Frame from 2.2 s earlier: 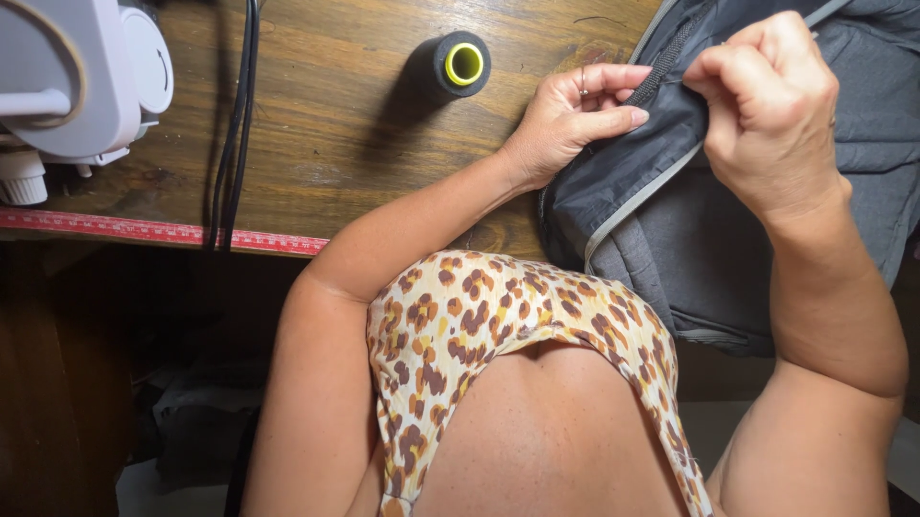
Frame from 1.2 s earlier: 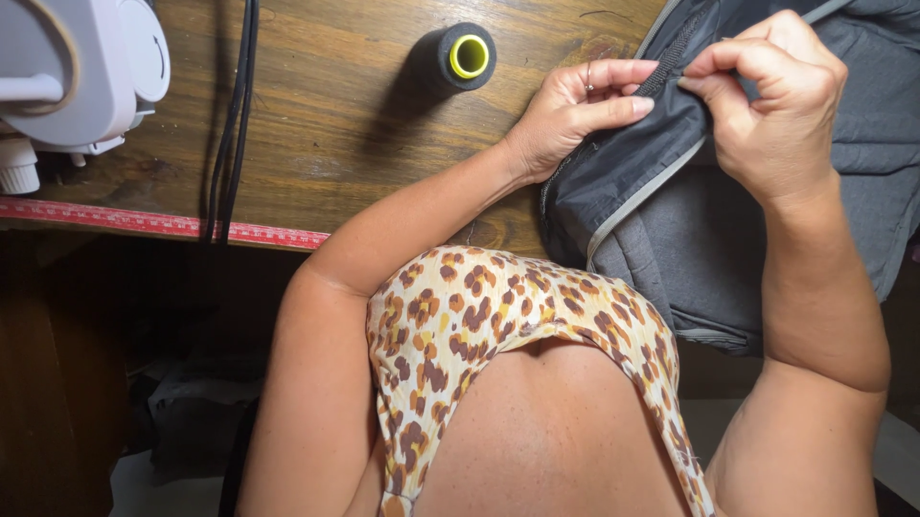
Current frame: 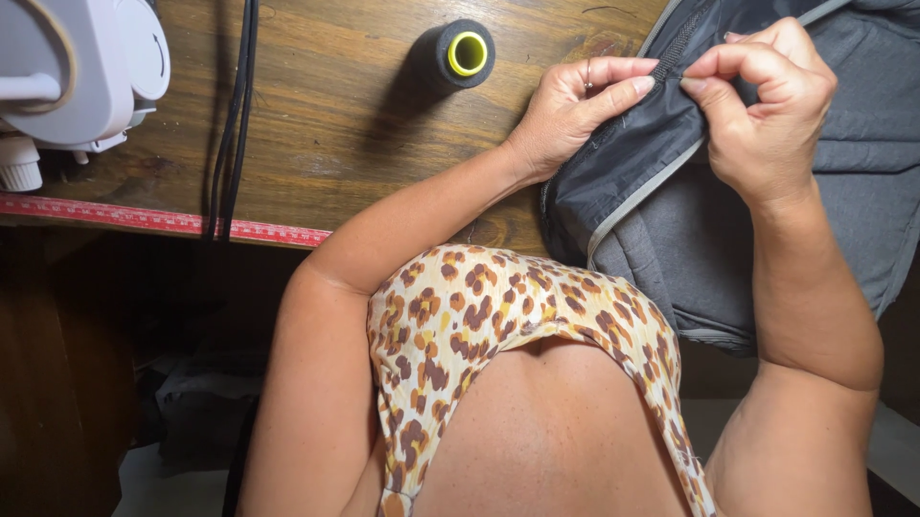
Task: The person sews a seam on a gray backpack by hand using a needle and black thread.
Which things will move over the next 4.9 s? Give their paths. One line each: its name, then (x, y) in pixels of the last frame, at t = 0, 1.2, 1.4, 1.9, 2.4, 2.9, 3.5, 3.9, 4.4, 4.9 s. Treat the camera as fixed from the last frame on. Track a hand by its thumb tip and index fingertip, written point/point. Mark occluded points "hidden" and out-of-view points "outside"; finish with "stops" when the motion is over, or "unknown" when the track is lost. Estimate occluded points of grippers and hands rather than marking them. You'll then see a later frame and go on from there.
sewing needle with black thread: (678, 78) (679, 74) (678, 76) (677, 74) (680, 74) (670, 77) (671, 76) (639, 93) hidden hidden
gray backpack: (762, 175) (763, 172) (762, 174) (760, 176) (762, 176) (758, 178) (798, 160) (774, 156) (769, 173) (771, 173)
left hand: (647, 87)/(660, 67) (650, 109)/(655, 66) (642, 96)/(654, 66) (645, 91)/(655, 65) (645, 88)/(657, 66) (642, 94)/(654, 70) (639, 141)/(633, 88) (618, 151)/(617, 96) (610, 147)/(611, 96) (609, 137)/(610, 94)
right hand: (690, 66)/(696, 66) (686, 66)/(693, 65) (684, 66)/(692, 66) (674, 69)/(693, 65) (683, 64)/(695, 66) (654, 80)/(694, 62) (689, 76)/(683, 80) (640, 118)/(652, 80) (608, 135)/(595, 133) (438, 290)/(420, 283)

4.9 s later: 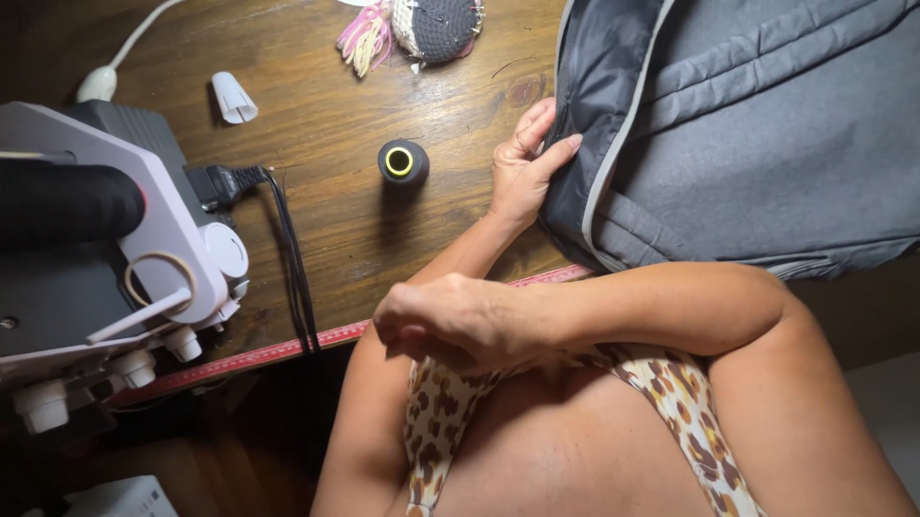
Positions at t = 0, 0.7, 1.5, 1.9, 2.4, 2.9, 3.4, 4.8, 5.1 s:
sewing needle with black thread: hidden (640, 84) (595, 87) (569, 89) (567, 90) (567, 92) (562, 94) stops
gray backpack: (747, 103) (737, 104) (704, 101) (702, 104) (697, 107) (688, 107) (677, 113) stops
left hand: (574, 144)/(556, 111) (575, 135)/(554, 100) (560, 124)/(545, 92) (565, 130)/(549, 93) (565, 132)/(548, 94) (563, 133)/(542, 99) (550, 123)/(539, 103) (548, 125)/(546, 108) (548, 123)/(548, 108)
right hand: (398, 337)/(388, 336) (620, 78)/(638, 61) (705, 24)/(660, 48) (588, 62)/(576, 80) (583, 61)/(579, 79) (574, 74)/(572, 82) (574, 75)/(574, 83) (575, 75)/(574, 87) (569, 80)/(573, 87)

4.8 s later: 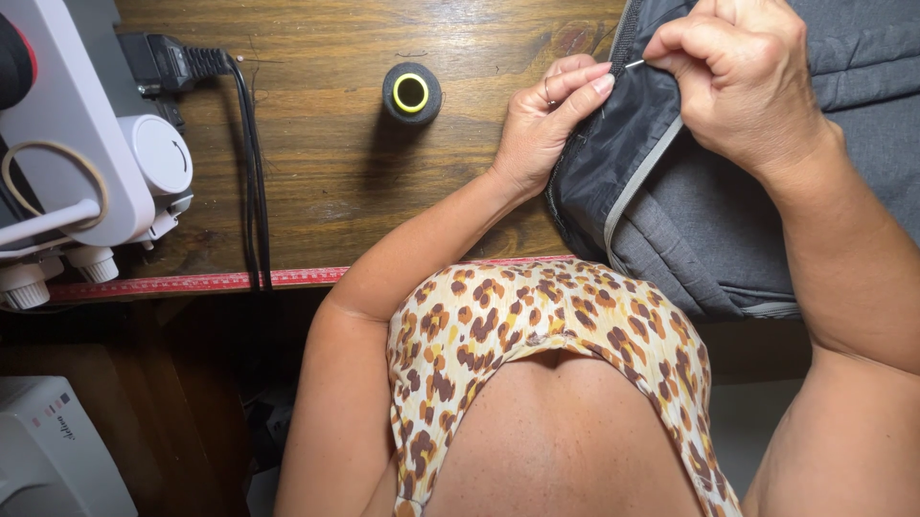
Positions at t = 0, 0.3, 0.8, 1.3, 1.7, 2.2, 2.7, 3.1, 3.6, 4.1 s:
sewing needle with black thread: (634, 63) (635, 66) (633, 64) (637, 65) (630, 66) (603, 85) hidden hidden hidden hidden
gray backpack: (759, 122) (758, 122) (760, 120) (757, 122) (756, 122) (765, 118) (786, 113) stops
left hand: (604, 91)/(608, 69) (605, 89)/(610, 70) (602, 83)/(611, 69) (604, 83)/(611, 71) (602, 87)/(607, 72) (608, 100)/(609, 74) (611, 117)/(608, 74) (614, 112)/(608, 71) (621, 117)/(607, 70) (605, 116)/(605, 82)
right hand: (658, 37)/(652, 52) (648, 41)/(652, 52) (644, 51)/(653, 60) (645, 54)/(651, 59) (632, 60)/(646, 60) (620, 82)/(616, 84) (574, 99)/(576, 113) (426, 303)/(423, 305) (915, 70)/(858, 57) outside/(782, 27)

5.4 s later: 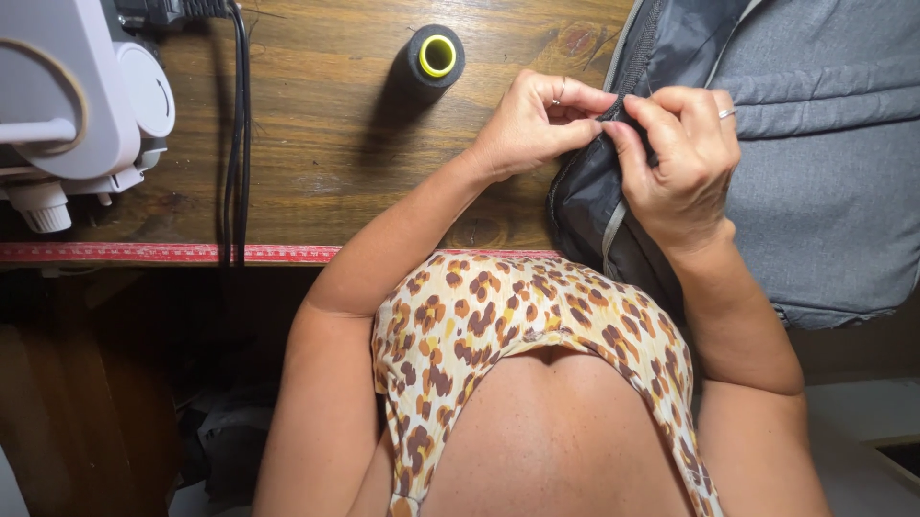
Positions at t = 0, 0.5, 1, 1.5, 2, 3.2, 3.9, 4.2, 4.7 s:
sewing needle with black thread: (647, 89) (637, 111) (628, 131) (687, 95) (742, 60) (653, 75) (647, 82) (644, 81) (637, 87)
left hand: (602, 126)/(616, 105) (605, 117)/(616, 106) (595, 106)/(610, 105) (612, 106)/(620, 79) (618, 92)/(618, 84) stops
right hand: (616, 112)/(631, 102) (628, 119)/(630, 119) (616, 137)/(616, 139) (651, 97)/(735, 32) (664, 103)/(746, 29) (693, 46)/(661, 72) (681, 56)/(662, 72) (660, 65)/(660, 65) (633, 80)/(654, 66)

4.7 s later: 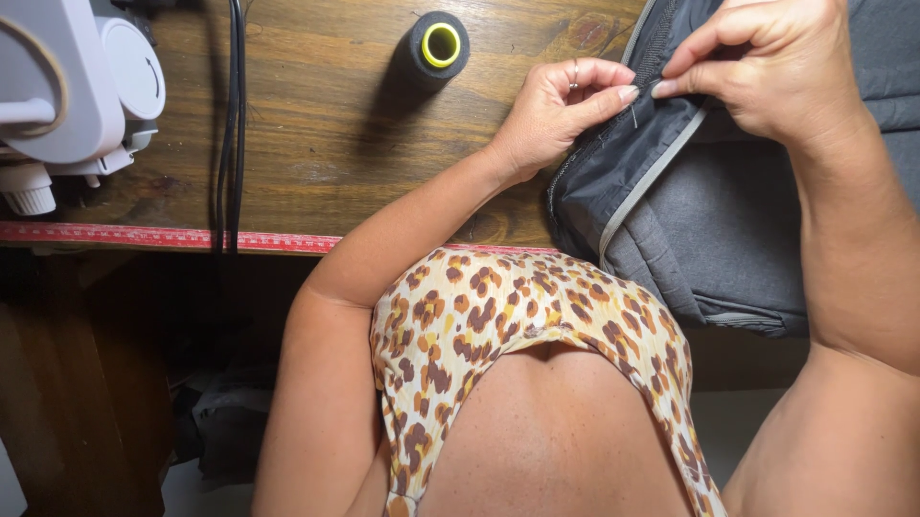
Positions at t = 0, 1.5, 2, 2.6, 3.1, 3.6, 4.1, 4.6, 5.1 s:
sewing needle with black thread: (651, 83) hidden hidden (704, 60) (649, 81) (633, 82) (633, 88) (647, 103) (650, 83)
gray backpack: (758, 144) (785, 138) (767, 138) (761, 141) (766, 144) (762, 143) (761, 144) stops
left hand: (630, 95)/(634, 84) (612, 135)/(621, 77) (626, 120)/(618, 72) (624, 107)/(619, 74) (616, 113)/(612, 103) (606, 105)/(609, 95) (604, 98)/(607, 96) (622, 105)/(617, 84) (624, 101)/(623, 76)
right hand: (648, 75)/(671, 61) (483, 276)/(473, 255) outside/(897, 80) (726, 41)/(721, 53) (684, 55)/(666, 75) (685, 49)/(664, 72) (657, 76)/(656, 92) (676, 95)/(662, 102) (678, 63)/(673, 80)

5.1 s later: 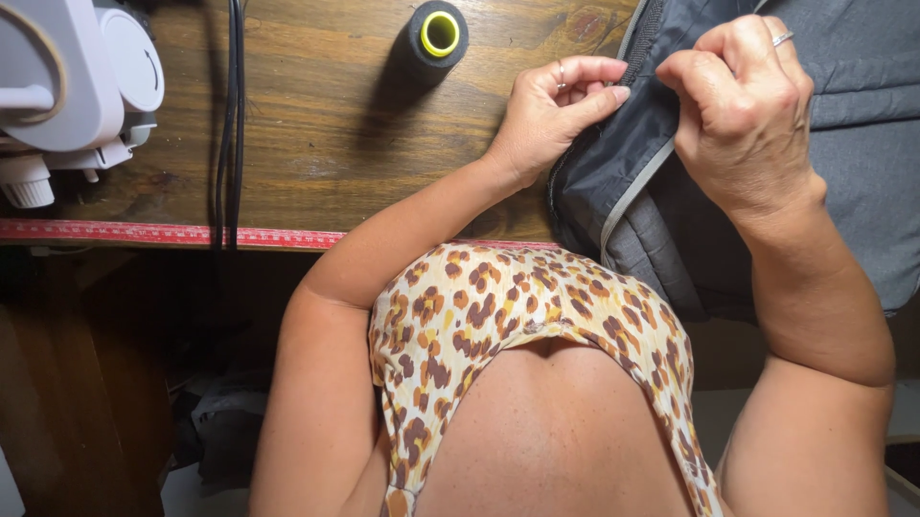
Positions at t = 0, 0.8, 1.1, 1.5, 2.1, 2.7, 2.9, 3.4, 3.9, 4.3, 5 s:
left hand: (625, 95)/(624, 70) (621, 96)/(623, 76) (623, 95)/(625, 77) (625, 95)/(627, 76) (621, 98)/(623, 79) (621, 131)/(631, 81) (624, 138)/(633, 77) (622, 133)/(626, 70) (614, 110)/(631, 71) (620, 105)/(627, 81) (624, 103)/(627, 85)
right hand: (680, 55)/(675, 73) (679, 55)/(671, 65) (675, 49)/(667, 65) (671, 52)/(668, 61) (651, 53)/(671, 47) (630, 80)/(632, 90) (637, 65)/(639, 95) (458, 303)/(417, 294) outside/(874, 22) outside/(833, 1) (711, 66)/(676, 75)

